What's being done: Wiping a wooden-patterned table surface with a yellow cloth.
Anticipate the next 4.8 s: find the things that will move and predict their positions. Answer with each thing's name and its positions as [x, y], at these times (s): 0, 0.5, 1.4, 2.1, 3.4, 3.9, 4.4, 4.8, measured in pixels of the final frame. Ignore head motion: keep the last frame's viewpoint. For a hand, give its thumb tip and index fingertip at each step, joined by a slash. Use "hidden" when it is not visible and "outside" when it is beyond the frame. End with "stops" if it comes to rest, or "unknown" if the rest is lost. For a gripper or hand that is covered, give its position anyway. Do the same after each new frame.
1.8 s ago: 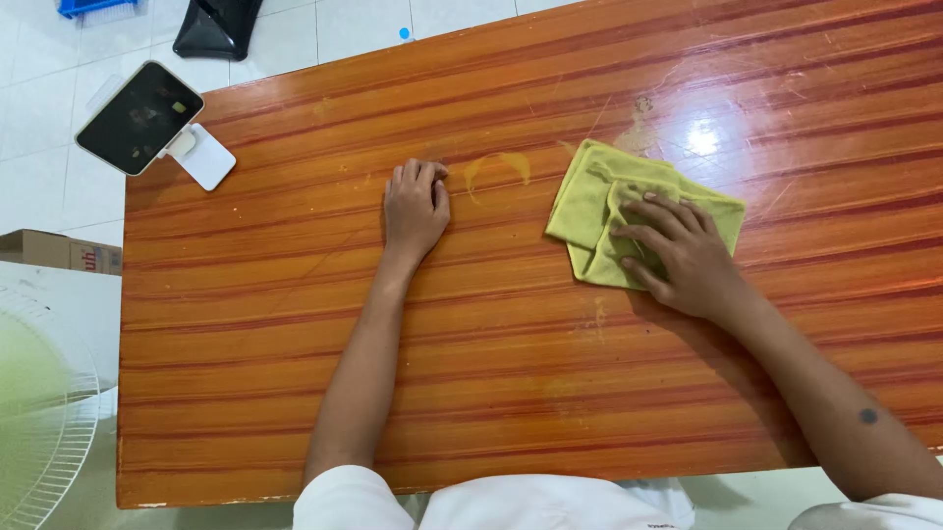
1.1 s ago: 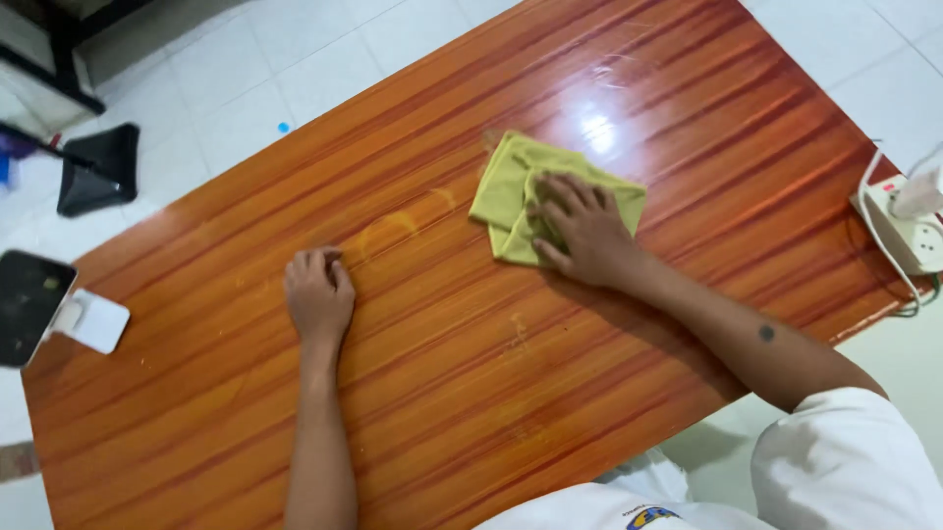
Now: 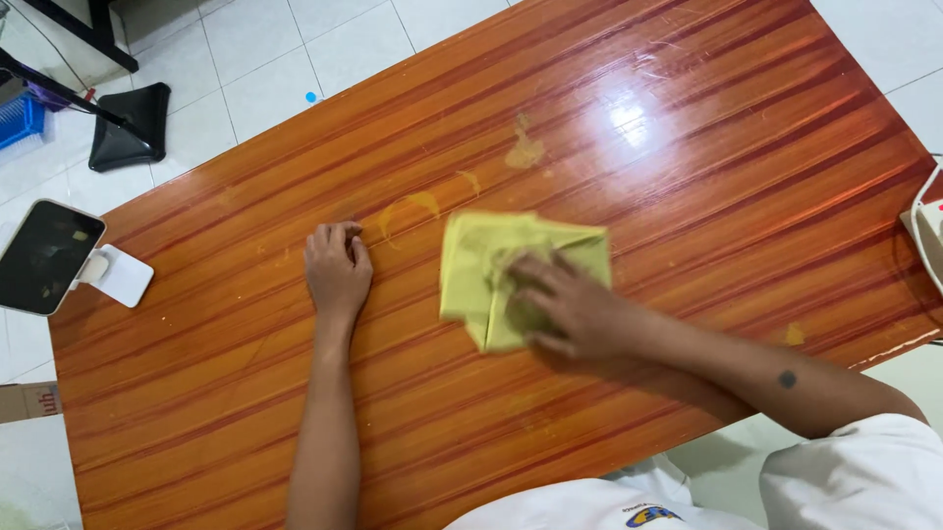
yellow cloth: [519, 275] [578, 174] [591, 197] [441, 303] [710, 107] [580, 194] [570, 130] [438, 285]
left hand: [356, 239]/[356, 231] [356, 240]/[356, 233] [385, 244]/[384, 235] [368, 236]/[368, 229] [374, 237]/[372, 233] [362, 245]/[361, 246] [372, 260]/[368, 252] [351, 251]/[355, 248]
right hand: [533, 330]/[517, 284] [563, 241]/[564, 196] [590, 256]/[597, 217] [458, 366]/[426, 332] [663, 134]/[689, 108] [587, 250]/[566, 212] [532, 176]/[555, 132] [433, 346]/[417, 302]

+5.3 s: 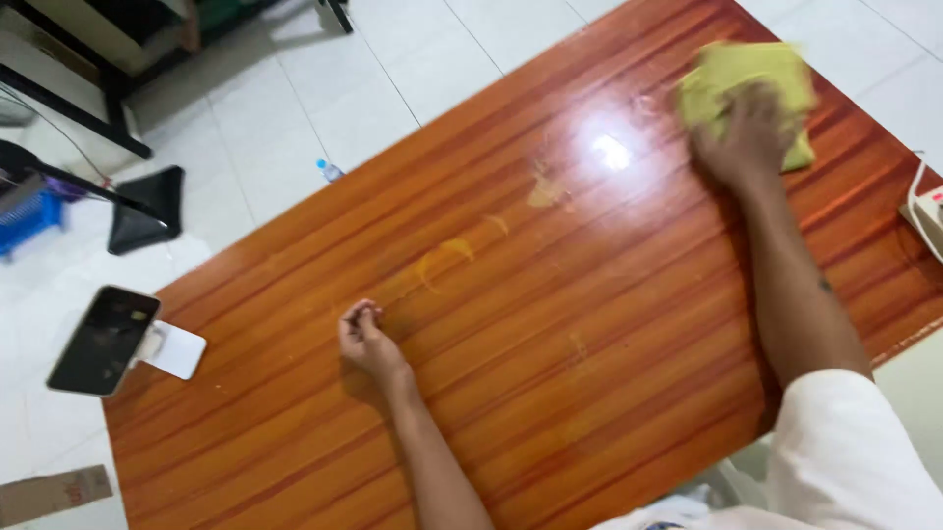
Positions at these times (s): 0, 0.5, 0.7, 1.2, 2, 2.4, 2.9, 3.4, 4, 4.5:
yellow cloth: [748, 100] [502, 373] [602, 142] [467, 317] [378, 348] [367, 281] [396, 425] [390, 227] [387, 224] [362, 345]
left hand: [362, 306]/[368, 302] [286, 361]/[290, 355] [310, 347]/[311, 343] [256, 389]/[262, 364] [242, 429]/[243, 408] [247, 419]/[249, 405] [249, 417]/[250, 405] [247, 411]/[250, 400] [254, 402]/[259, 391] [352, 342]/[338, 329]
right hand: [674, 129]/[705, 103] [537, 421]/[493, 394] [593, 164]/[593, 137] [495, 380]/[461, 345] [421, 393]/[377, 368] [394, 316]/[370, 281] [452, 447]/[413, 444] [403, 276]/[387, 237] [401, 278]/[381, 246] [389, 281]/[371, 269]

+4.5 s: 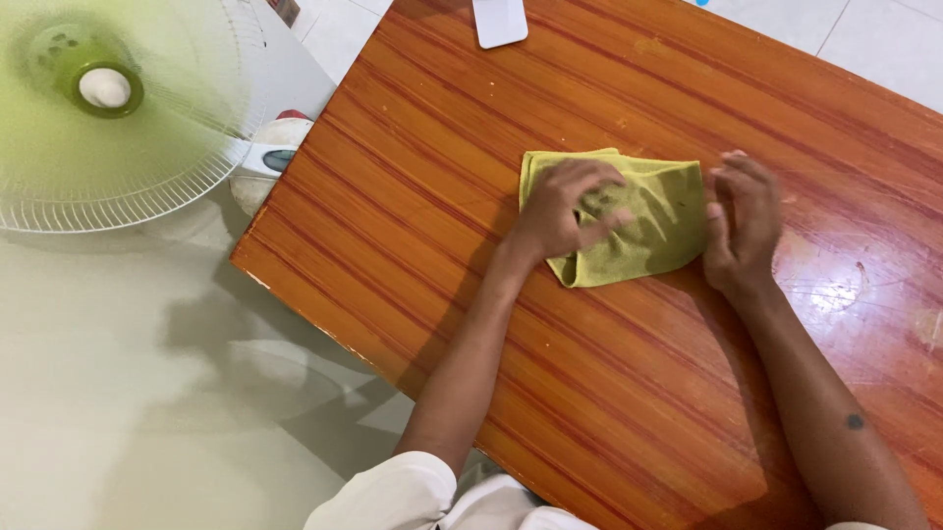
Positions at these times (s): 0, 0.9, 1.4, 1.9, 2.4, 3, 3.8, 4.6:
yellow cloth: [616, 215] [605, 232] [348, 184] [569, 329] [494, 220] [649, 312] [564, 223] [426, 177]
left hand: [620, 205]/[617, 178] [647, 248]/[606, 216] [375, 184]/[352, 155] [598, 356]/[590, 312] [516, 239]/[490, 189] [671, 380]/[691, 305] [604, 245]/[572, 207] [470, 167]/[433, 130]
right hand: [705, 206]/[710, 178] [734, 203]/[738, 171] [736, 201]/[736, 164] [739, 195]/[727, 166] [715, 192]/[715, 173] [724, 188]/[725, 177] [724, 187]/[731, 164] [718, 185]/[728, 162]

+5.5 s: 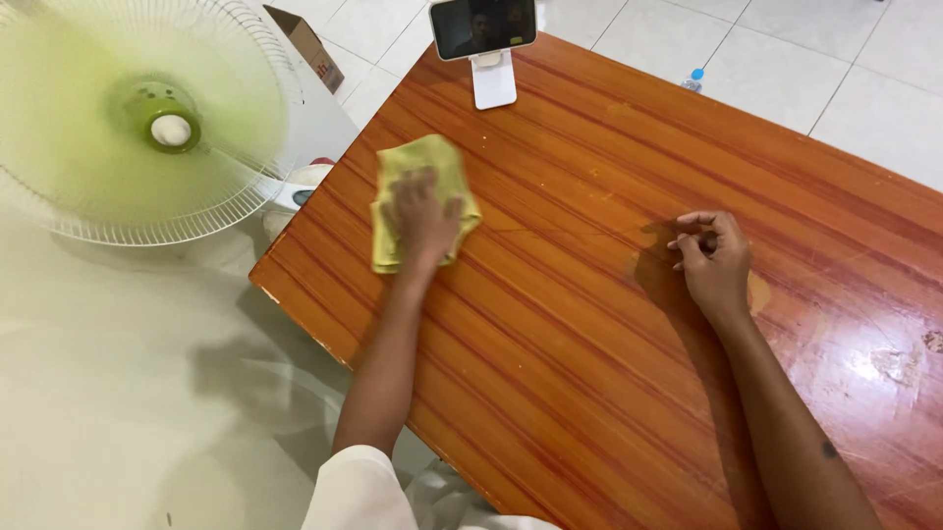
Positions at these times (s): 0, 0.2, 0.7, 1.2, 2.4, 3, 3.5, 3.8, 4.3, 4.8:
yellow cloth: [421, 202] [563, 271] [504, 218] [564, 266] [642, 262] [661, 234] [562, 306] [666, 247] [673, 222] [541, 287]
left hand: [461, 195]/[427, 166] [598, 306]/[600, 259] [542, 242]/[531, 198] [597, 299]/[600, 252] [497, 110]/[465, 68] [473, 187]/[482, 186] [461, 181]/[469, 179] [459, 181]/[467, 177] [447, 184]/[456, 183] [458, 189]/[467, 186]
right hand: [684, 233]/[686, 223] [687, 235]/[687, 225] [698, 233]/[703, 218] [692, 232]/[696, 220] [613, 285]/[617, 255] [618, 263]/[634, 227] [550, 351]/[533, 318] [613, 285]/[625, 242] [620, 271]/[641, 225] [535, 348]/[517, 296]

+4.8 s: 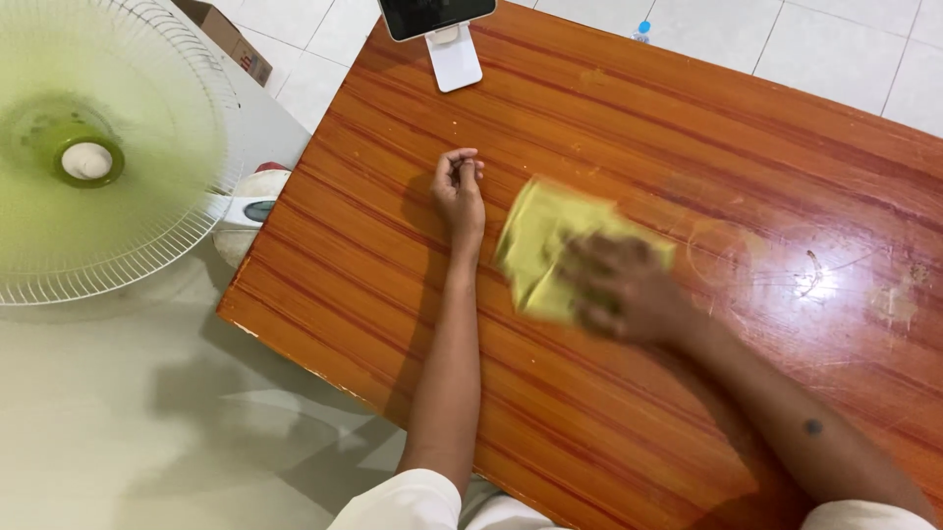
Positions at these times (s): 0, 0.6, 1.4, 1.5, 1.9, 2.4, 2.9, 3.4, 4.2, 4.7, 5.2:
yellow cloth: [575, 250] [546, 277] [553, 283] [594, 239] [573, 253] [628, 199] [567, 259] [605, 218] stops
left hand: [465, 155]/[474, 152] [471, 152]/[481, 149] [477, 152]/[487, 149] [477, 152]/[489, 149] [481, 152]/[491, 150] [471, 158]/[476, 144] [481, 164]/[483, 148] [482, 167]/[490, 154] [484, 165]/[497, 159] stops
right hand: [573, 314]/[551, 263] [545, 330]/[528, 290] [554, 332]/[539, 300] [578, 283]/[573, 249] [564, 311]/[555, 275] [610, 236]/[612, 210] [569, 309]/[555, 281] [594, 257]/[592, 233] stops

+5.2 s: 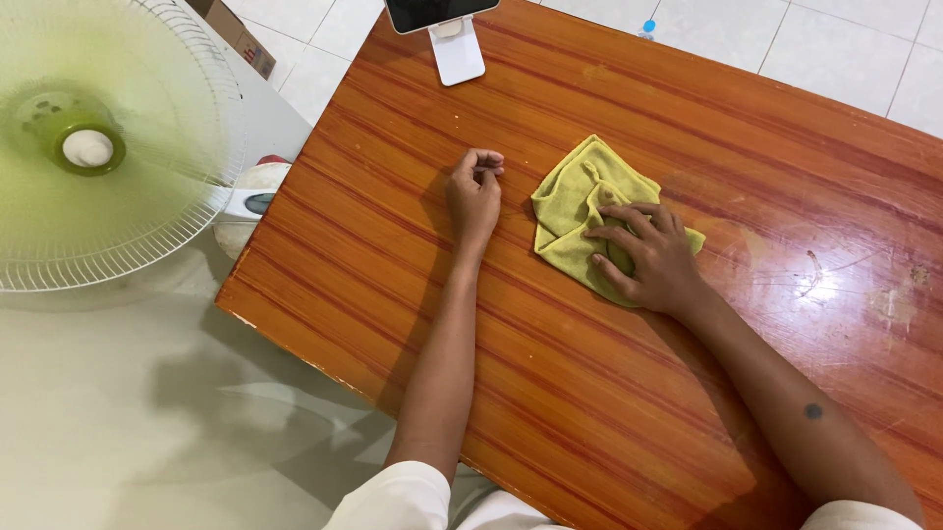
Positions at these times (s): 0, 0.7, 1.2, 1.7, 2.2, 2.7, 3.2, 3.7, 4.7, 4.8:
yellow cloth: [606, 218] [606, 217] [607, 221] [641, 198] [580, 232] [634, 197] [631, 207] stops
right hand: [595, 258]/[591, 233] [596, 260]/[592, 234] [594, 262]/[590, 236] [622, 238]/[623, 211] [578, 290]/[570, 250] [605, 243]/[614, 211] [607, 245]/[618, 228] [609, 248]/[601, 223] stops

